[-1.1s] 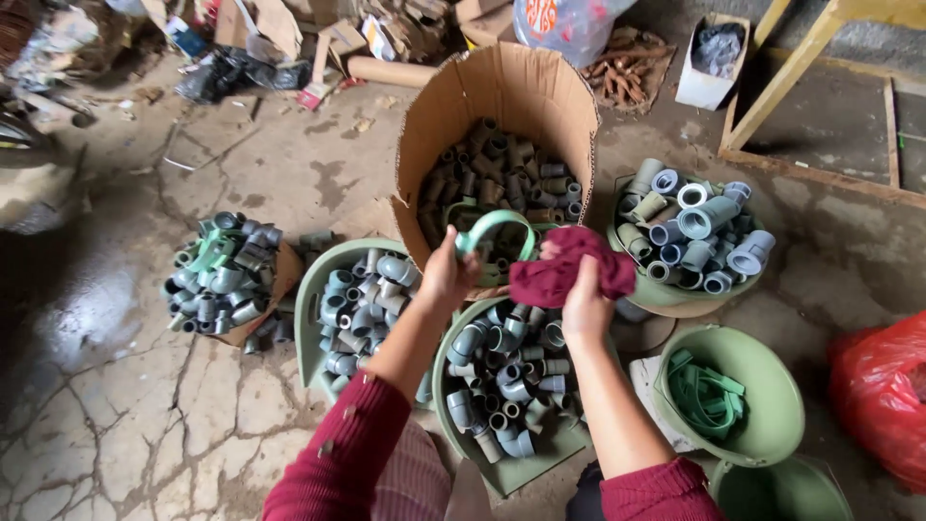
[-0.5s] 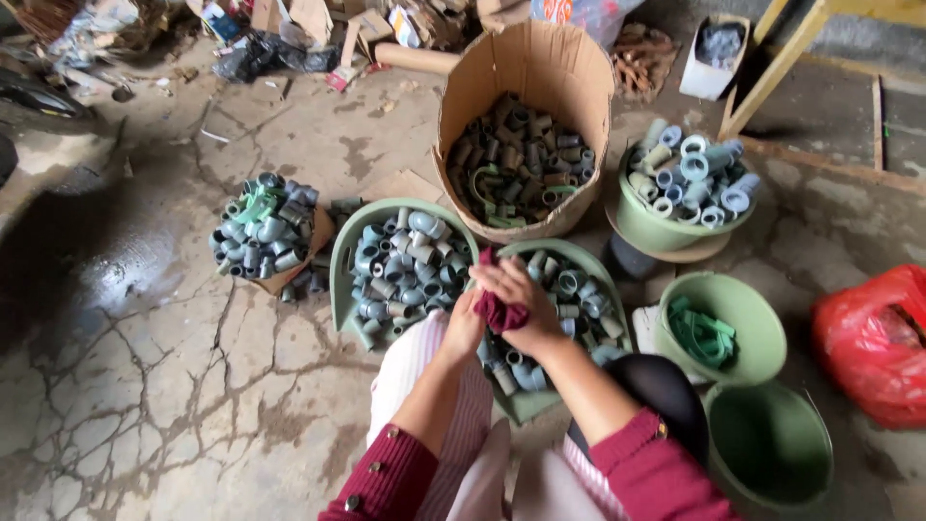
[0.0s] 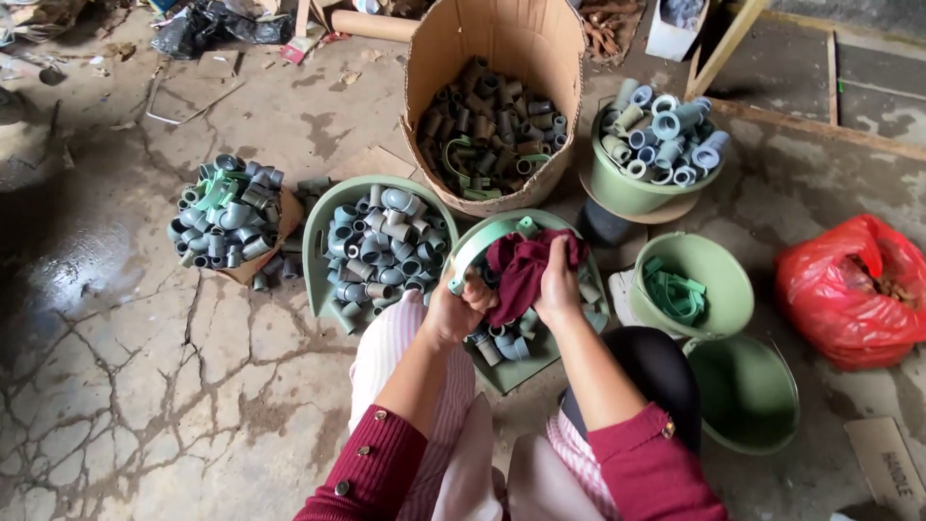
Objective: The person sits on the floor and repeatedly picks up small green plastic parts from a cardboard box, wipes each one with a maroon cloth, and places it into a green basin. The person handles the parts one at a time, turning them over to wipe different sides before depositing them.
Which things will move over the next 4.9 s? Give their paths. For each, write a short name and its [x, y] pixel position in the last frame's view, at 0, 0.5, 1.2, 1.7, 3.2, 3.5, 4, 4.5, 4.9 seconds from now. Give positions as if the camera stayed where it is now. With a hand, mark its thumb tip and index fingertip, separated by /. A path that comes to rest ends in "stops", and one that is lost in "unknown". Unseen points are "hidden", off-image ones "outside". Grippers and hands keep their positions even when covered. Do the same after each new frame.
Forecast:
maroon cloth: [524, 269] [565, 236] [579, 194] [531, 219] [483, 266] [484, 282] [526, 226] [481, 255] [503, 232]
green curved plastic clamp: [485, 239] [498, 251] [517, 215] [477, 241] [474, 216] [471, 214] [468, 214] [483, 211] [474, 214]
left hand: [451, 258]/[467, 293] [470, 255]/[504, 293] [497, 230]/[516, 229] [531, 271]/[529, 259] [447, 207]/[463, 213] [440, 212]/[457, 210] [434, 214]/[449, 212] [452, 221]/[470, 224] [490, 235]/[494, 233]
right hand: [550, 230]/[530, 238] [531, 224]/[548, 223] [624, 172]/[594, 166] [521, 221]/[531, 225] [497, 270]/[488, 233] [498, 289]/[479, 260] [533, 214]/[542, 188] [475, 250]/[471, 233] [503, 206]/[509, 203]

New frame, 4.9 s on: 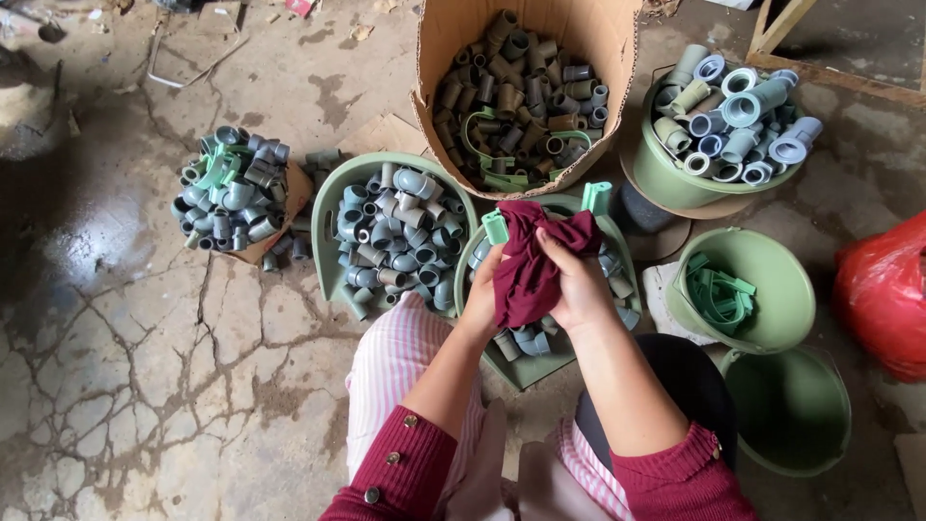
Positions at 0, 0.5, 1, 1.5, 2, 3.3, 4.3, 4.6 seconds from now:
maroon cloth: [532, 263] [594, 245] [541, 244] [600, 239] [533, 253] [595, 232] [626, 190] [570, 160]
green curved plastic clamp: [496, 229] [496, 276] [458, 242] [509, 287] [513, 286] [537, 266] [729, 286] [729, 286]
left hand: [515, 255]/[520, 251] [449, 244]/[477, 283] [452, 246]/[472, 278] [460, 239]/[478, 281] [517, 264]/[524, 289] [539, 278]/[548, 282] [601, 282]/[609, 266] [522, 192]/[521, 189]
right hand: [533, 232]/[541, 227] [619, 217]/[636, 214] [539, 229]/[556, 200] [622, 203]/[618, 213] [525, 263]/[532, 227] [606, 224]/[605, 227] [620, 203]/[647, 153] [564, 171]/[575, 132]

